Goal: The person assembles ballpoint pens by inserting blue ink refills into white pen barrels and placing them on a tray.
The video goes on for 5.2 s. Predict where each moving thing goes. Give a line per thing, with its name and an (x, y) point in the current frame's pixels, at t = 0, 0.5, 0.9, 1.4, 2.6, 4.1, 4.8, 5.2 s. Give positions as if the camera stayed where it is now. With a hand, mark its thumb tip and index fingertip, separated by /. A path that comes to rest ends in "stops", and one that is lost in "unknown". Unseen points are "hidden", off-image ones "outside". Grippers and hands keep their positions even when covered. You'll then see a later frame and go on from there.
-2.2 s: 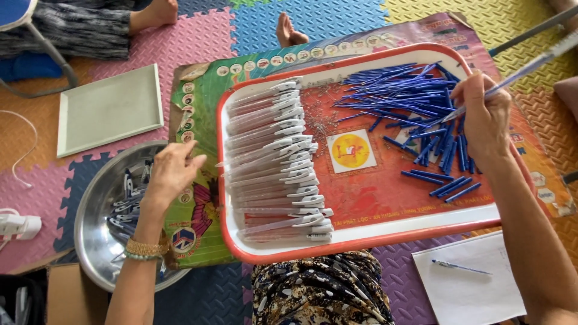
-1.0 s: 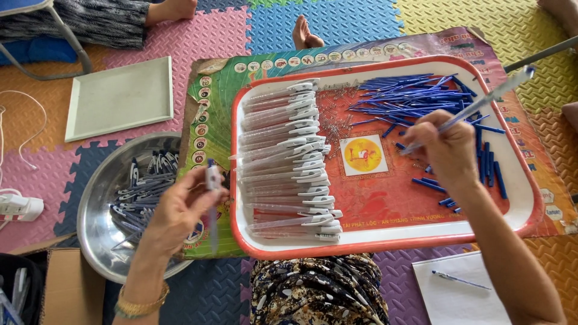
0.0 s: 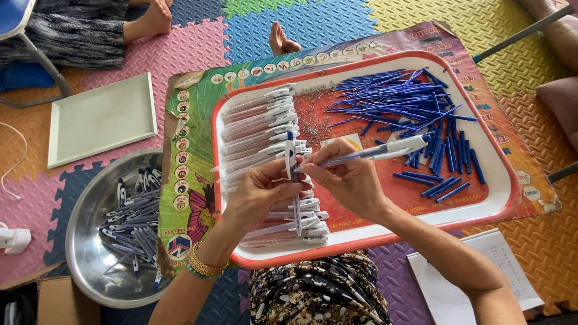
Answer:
white and blue ballpoint pen: (366, 153) (352, 196) (364, 121) (406, 52) (474, 73) (494, 98) (478, 116) (476, 120)
clear pen with white clip: (294, 181) (297, 180) (296, 181) (299, 206) (254, 140) hidden hidden hidden
clear pen with white clip: hidden hidden hidden hidden hidden hidden (206, 275) (198, 244)
thin blue ink refill: hidden hidden hidden (338, 139) (381, 128) (367, 145) stops
left hand: (302, 190)/(301, 159) (307, 181)/(302, 158) (305, 185)/(307, 162) (310, 206)/(316, 158) (263, 143)/(273, 138) (200, 121)/(192, 117) (195, 196)/(188, 176) (196, 261)/(194, 242)
right hand: (307, 168)/(314, 160) (302, 178)/(307, 176) (334, 132)/(323, 128) (378, 80)/(373, 93) (446, 85)/(440, 90) (473, 105)/(451, 119) (466, 106)/(447, 117) (476, 103)/(448, 124)

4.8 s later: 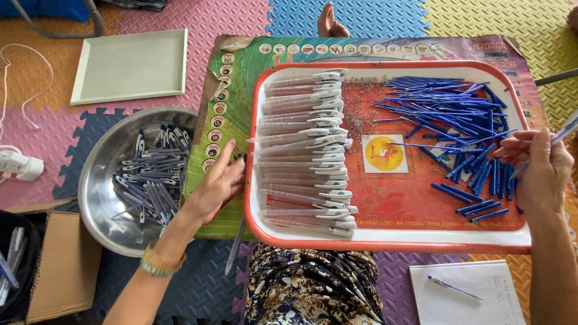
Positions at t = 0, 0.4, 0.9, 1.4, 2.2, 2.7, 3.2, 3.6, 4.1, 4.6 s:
white and blue ballpoint pen: (553, 142) (550, 146) (483, 152) (424, 157) (419, 180) (529, 80) (466, 109) (463, 100) (464, 110) (433, 127)
clear pen with white clip: (237, 242) (229, 210) (295, 169) (344, 171) (360, 168) (370, 183) (393, 136) (364, 110) (294, 136) hidden
thin blue ink refill: hidden hidden hidden hidden hidden hidden (417, 148) (400, 126) (393, 122) (393, 122)
left hand: (243, 161)/(232, 140) (223, 226)/(223, 207) (296, 179)/(298, 162) (345, 180)/(350, 151) (354, 172)/(358, 149) (364, 188)/(376, 161) (388, 136)/(392, 140) (356, 117)/(367, 117) (289, 141)/(303, 134) (367, 138)/(374, 122)
right hand: (543, 128)/(515, 136) (558, 128)/(514, 144) (422, 149)/(415, 146) (363, 161)/(371, 153) (376, 157)/(376, 157) (477, 107)/(463, 123) (454, 135)/(436, 129) (440, 131)/(434, 133) (463, 118)/(465, 109) (440, 132)/(440, 127)

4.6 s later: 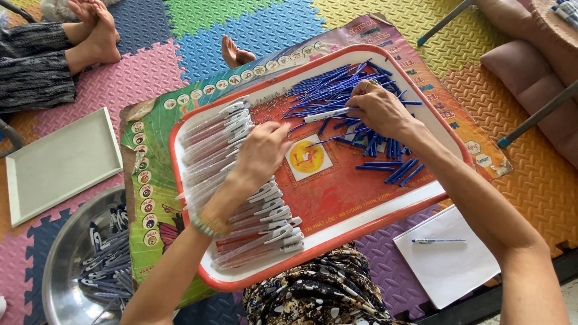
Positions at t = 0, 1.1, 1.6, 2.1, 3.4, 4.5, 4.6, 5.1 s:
white and blue ballpoint pen: (341, 112) hidden hidden (412, 86) (398, 91) (379, 94) (384, 90) (396, 89)
bunch of white and blue pens: hidden (128, 217) (128, 217) (130, 267) (93, 249) (108, 229) stops
left hand: (290, 144)/(290, 128) (89, 231)/(76, 229) (149, 252)/(122, 248) (156, 286)/(147, 286) (143, 200)/(154, 201) (130, 222)/(114, 202) (131, 224)/(107, 199) (121, 211)/(121, 192)
right hand: (348, 114)/(347, 110) (423, 80)/(419, 83) unknown

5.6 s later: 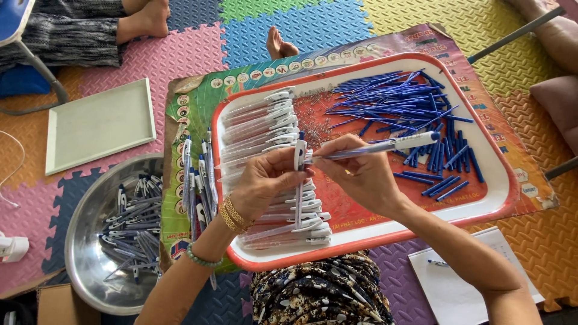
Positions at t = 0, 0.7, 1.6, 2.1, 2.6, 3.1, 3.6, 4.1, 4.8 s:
white and blue ballpoint pen: (375, 148) (376, 153) (353, 130) (429, 97) (409, 91) (379, 108) (390, 98) (407, 84) (410, 83)
clear pen with white clip: (299, 181) (303, 179) (305, 183) (297, 174) (270, 139) (248, 159) (258, 187) hidden hidden
left hand: (305, 177)/(304, 150) (311, 185)/(310, 154) (320, 180)/(325, 157) (310, 174)/(317, 155) (284, 142)/(297, 138) (257, 162)/(264, 152) (267, 191)/(270, 187) (277, 151)/(272, 157) (183, 185)/(171, 176)
right hand: (319, 162)/(320, 149) (319, 166)/(322, 159) (343, 136)/(333, 133) (419, 110)/(417, 126) (381, 120)/(379, 119) (383, 113)/(380, 107) (381, 111)/(383, 109) (397, 98)/(397, 98) (399, 89)/(402, 97)

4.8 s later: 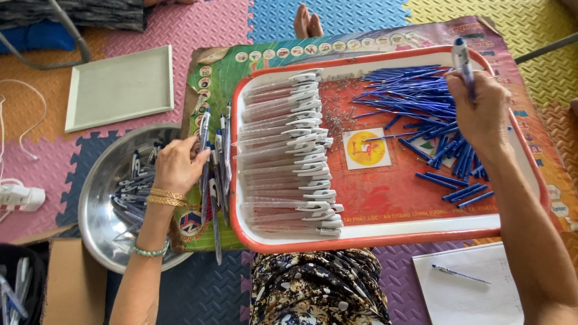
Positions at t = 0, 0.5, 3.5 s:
white and blue ballpoint pen: (465, 70) (466, 74) outside
red and white plastic tray: (381, 149) (381, 149) (554, 191)
left hand: (209, 152)/(198, 142) (208, 150)/(199, 143) (370, 132)/(390, 138)
right hand: (451, 75)/(453, 85) (450, 90)/(436, 100) outside

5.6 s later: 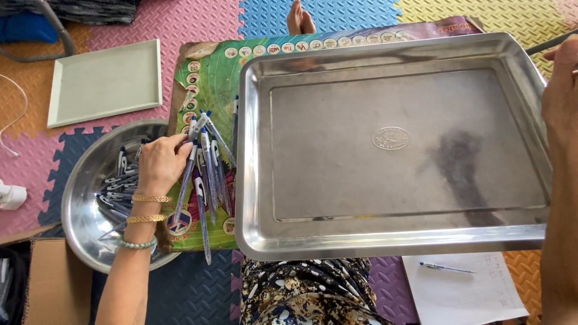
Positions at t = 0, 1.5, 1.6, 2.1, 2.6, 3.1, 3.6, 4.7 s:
white and blue ballpoint pen: hidden (400, 164) (372, 217) (395, 93) (530, 99) (453, 120) (370, 136) (456, 86)
clear pen with white clip: (188, 144) (325, 167) (326, 166) (323, 173) (284, 170) (284, 172) (304, 212) (304, 212)
rectangular steel tray: (393, 143) (407, 152) stops
thin blue ink refill: hidden hidden hidden hidden (334, 173) (380, 170) (349, 145) (431, 77)
blue pen plunger tube: hidden (373, 119) (375, 115) (406, 130) (525, 144) (537, 133) (553, 118) (553, 118)
left hand: (191, 145)/(190, 138) (335, 168)/(341, 141) (337, 165)/(342, 139) (332, 172)/(343, 151) (296, 168)/(294, 185) (321, 173)/(308, 188) (324, 156)/(324, 135) (380, 89)/(375, 85)
right hand: (574, 45)/(547, 59) (342, 160)/(348, 154) (344, 163)/(342, 158) (368, 121)/(360, 128) (521, 120)/(530, 134) (443, 132)/(446, 131) (368, 147)/(369, 140) (463, 99)/(461, 90)

